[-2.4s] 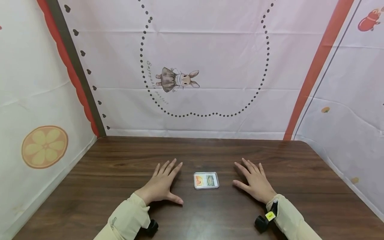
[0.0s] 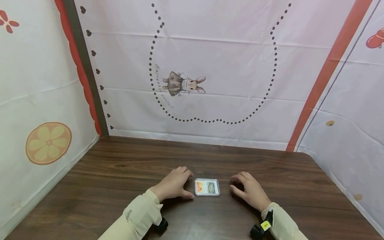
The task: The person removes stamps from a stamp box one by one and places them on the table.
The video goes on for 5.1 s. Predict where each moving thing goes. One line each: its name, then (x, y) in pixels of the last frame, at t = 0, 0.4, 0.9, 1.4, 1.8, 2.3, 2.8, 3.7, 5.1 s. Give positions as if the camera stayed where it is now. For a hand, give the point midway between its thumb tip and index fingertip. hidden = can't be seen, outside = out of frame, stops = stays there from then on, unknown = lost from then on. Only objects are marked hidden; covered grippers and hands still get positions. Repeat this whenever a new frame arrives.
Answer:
right hand: (229, 184) (227, 183) (224, 184) (220, 183) (217, 184) (213, 186) stops

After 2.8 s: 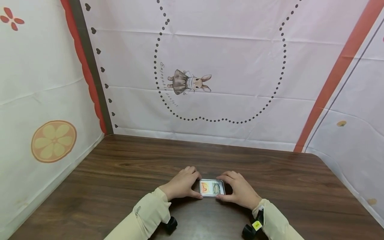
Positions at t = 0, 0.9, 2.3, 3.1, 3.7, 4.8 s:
clear plastic box lid: (212, 187) (213, 187) (215, 187) (217, 186) (218, 185) (223, 185)
right hand: (213, 188) (214, 188) (216, 189) (219, 188) (219, 187) (224, 186)

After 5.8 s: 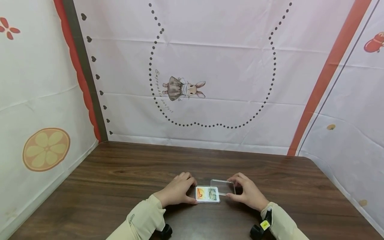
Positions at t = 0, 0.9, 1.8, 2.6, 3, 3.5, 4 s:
clear plastic box lid: (223, 187) (228, 186) (233, 186) stops
right hand: (224, 189) (229, 188) (234, 187) stops

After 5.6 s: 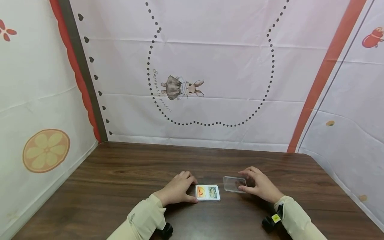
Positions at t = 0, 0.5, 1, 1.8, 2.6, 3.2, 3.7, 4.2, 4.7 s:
right hand: (236, 182) (235, 182) (234, 182) (232, 183) (229, 184) (228, 185) (226, 186) (224, 187) (224, 188)

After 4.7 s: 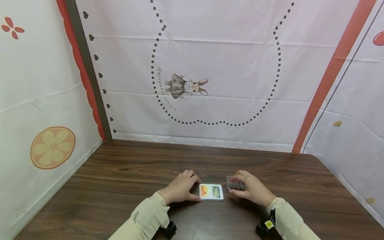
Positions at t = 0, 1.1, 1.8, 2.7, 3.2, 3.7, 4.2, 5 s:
right hand: (227, 188) (224, 191) (221, 191) (219, 192) (217, 192) stops

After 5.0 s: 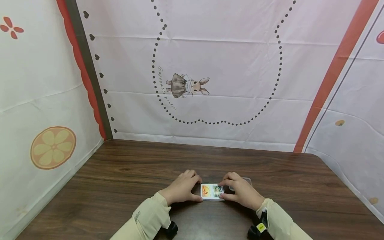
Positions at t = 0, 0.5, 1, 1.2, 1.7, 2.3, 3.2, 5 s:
green picture stamp: (217, 191) (217, 191) (218, 191) (218, 191) (218, 191) (219, 190) (222, 191) (229, 191)
right hand: (216, 193) (217, 193) (217, 193) (217, 193) (218, 192) (218, 192) (220, 192) (227, 193)

